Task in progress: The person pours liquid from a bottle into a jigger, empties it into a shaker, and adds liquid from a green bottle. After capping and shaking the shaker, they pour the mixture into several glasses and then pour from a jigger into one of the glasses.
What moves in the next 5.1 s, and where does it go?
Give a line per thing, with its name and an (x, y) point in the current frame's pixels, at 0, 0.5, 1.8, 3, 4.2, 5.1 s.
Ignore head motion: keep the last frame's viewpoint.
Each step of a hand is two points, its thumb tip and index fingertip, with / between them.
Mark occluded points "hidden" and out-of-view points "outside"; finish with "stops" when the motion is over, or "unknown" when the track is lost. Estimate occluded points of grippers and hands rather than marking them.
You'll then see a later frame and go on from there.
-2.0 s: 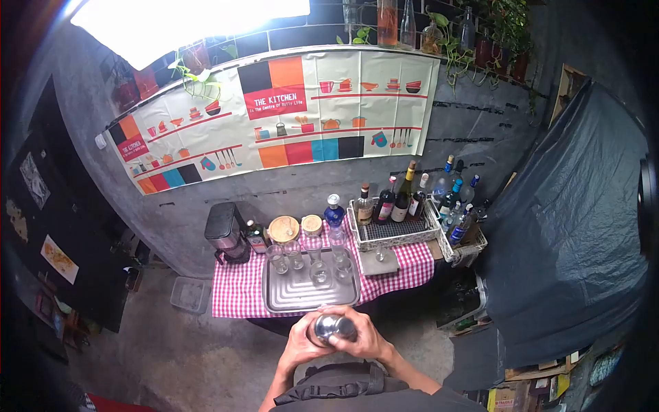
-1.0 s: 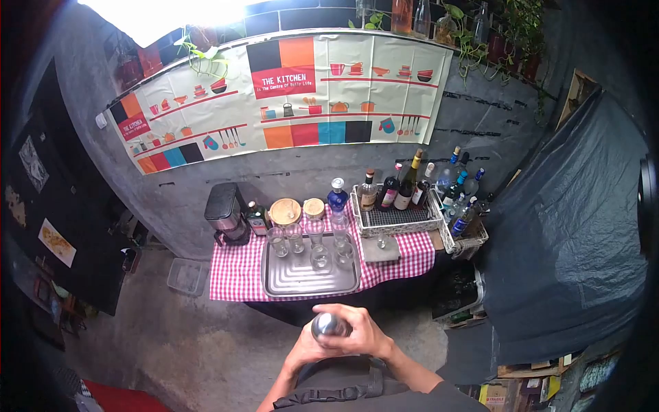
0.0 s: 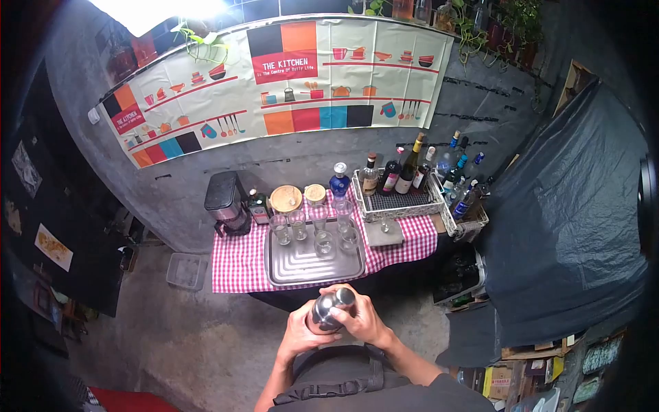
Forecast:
stainless steel cocktail shaker: (327, 312) (317, 323) (340, 323) (312, 307) (319, 317) (320, 313)
left hand: (337, 336)/(331, 308) (324, 336)/(316, 306) (349, 336)/(340, 304) (320, 329)/(316, 299) (326, 336)/(322, 300) (330, 339)/(329, 304)
right hand: (329, 314)/(326, 291) (314, 336)/(313, 304) (338, 338)/(335, 304) (316, 315)/(314, 291) (317, 327)/(313, 296) (315, 327)/(315, 294)

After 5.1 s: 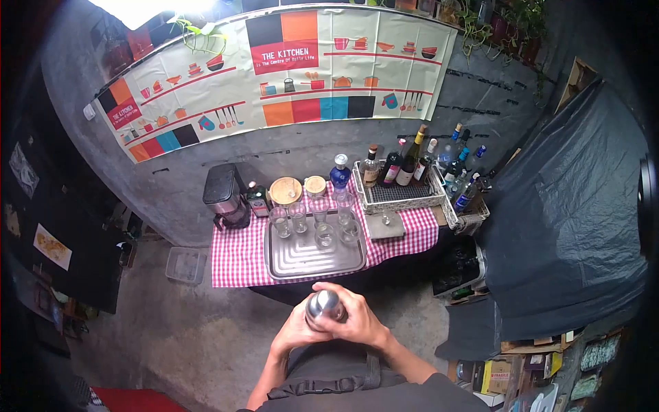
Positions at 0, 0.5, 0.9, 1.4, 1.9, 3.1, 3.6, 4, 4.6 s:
left hand: (334, 335)/(332, 299) (329, 331)/(325, 297) (329, 332)/(324, 296) (327, 329)/(321, 294) (332, 332)/(329, 301) (334, 335)/(327, 305) (329, 333)/(322, 298) stops

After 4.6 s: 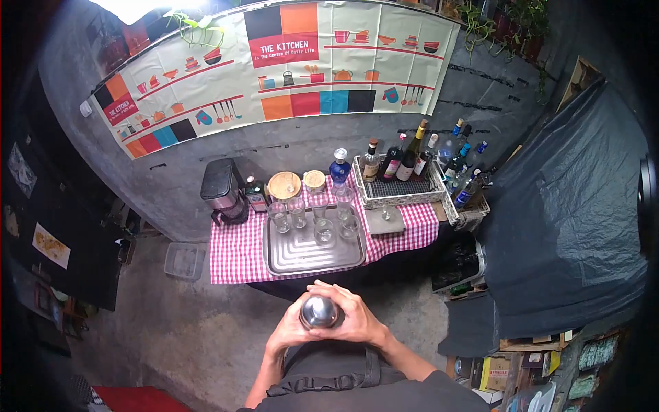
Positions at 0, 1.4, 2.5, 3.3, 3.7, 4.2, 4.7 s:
right hand: (315, 334)/(312, 292) (319, 332)/(319, 291) (319, 325)/(320, 288) (316, 331)/(315, 292) (317, 327)/(316, 290) (315, 335)/(312, 294) (321, 312)/(320, 286)

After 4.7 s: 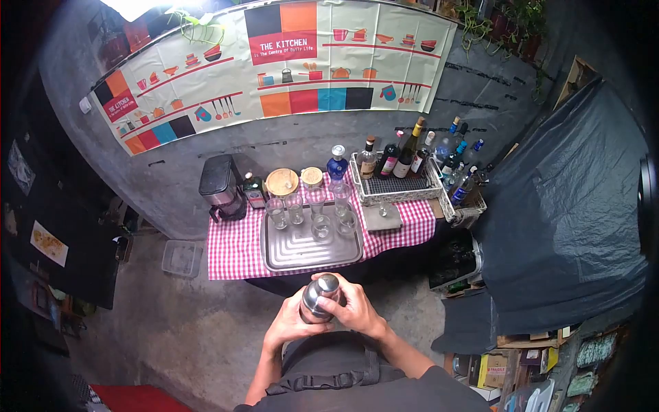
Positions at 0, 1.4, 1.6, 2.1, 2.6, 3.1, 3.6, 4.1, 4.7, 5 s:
stainless steel cocktail shaker: (320, 298) (290, 295) (298, 306) (330, 288) (330, 299) (335, 296) (330, 301) (330, 313) (325, 311) (330, 306)
left hand: (330, 328)/(326, 292) (298, 323)/(298, 287) (304, 323)/(303, 289) (340, 319)/(330, 282) (343, 320)/(335, 282) (341, 324)/(335, 288) (343, 328)/(338, 292) (335, 331)/(330, 297) (337, 334)/(333, 298) (340, 335)/(337, 301)
right hand: (318, 304)/(318, 279) (278, 301)/(285, 272) (289, 320)/(292, 290) (329, 291)/(328, 267) (324, 319)/(321, 281) (333, 314)/(331, 278) (322, 318)/(324, 281) (327, 333)/(325, 295) (316, 329)/(321, 290) (320, 322)/(327, 290)

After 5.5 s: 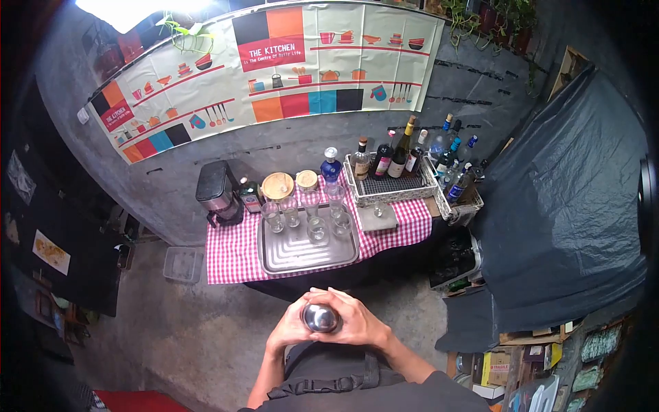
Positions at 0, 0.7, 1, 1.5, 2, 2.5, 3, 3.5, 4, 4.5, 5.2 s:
stainless steel cocktail shaker: (320, 317) (321, 311) (321, 308) (320, 318) (328, 304) (321, 309) (324, 310) (326, 302) (321, 308) (326, 311) (322, 316)
right hand: (315, 332)/(315, 297) (315, 330)/(315, 294) (313, 326)/(315, 291) (318, 339)/(316, 302) (321, 322)/(326, 287) (315, 329)/(315, 290) (320, 328)/(320, 290) (322, 315)/(326, 281) (312, 324)/(315, 289) (322, 329)/(322, 294) (318, 334)/(316, 298)

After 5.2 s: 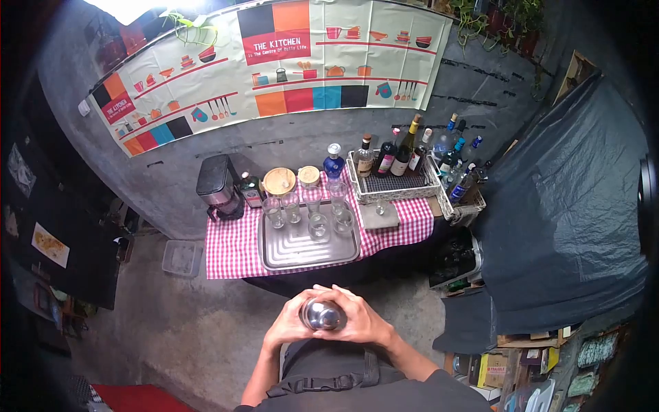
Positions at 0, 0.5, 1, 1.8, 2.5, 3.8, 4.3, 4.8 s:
stainless steel cocktail shaker: (322, 315) (325, 304) (323, 305) (323, 304) (324, 300) (318, 311) (321, 303) (312, 305)
right hand: (318, 334)/(318, 297) (323, 320)/(328, 284) (313, 321)/(317, 285) (312, 320)/(319, 287) (319, 309)/(325, 280) (314, 328)/(312, 295) (318, 316)/(321, 284) (301, 317)/(307, 286)

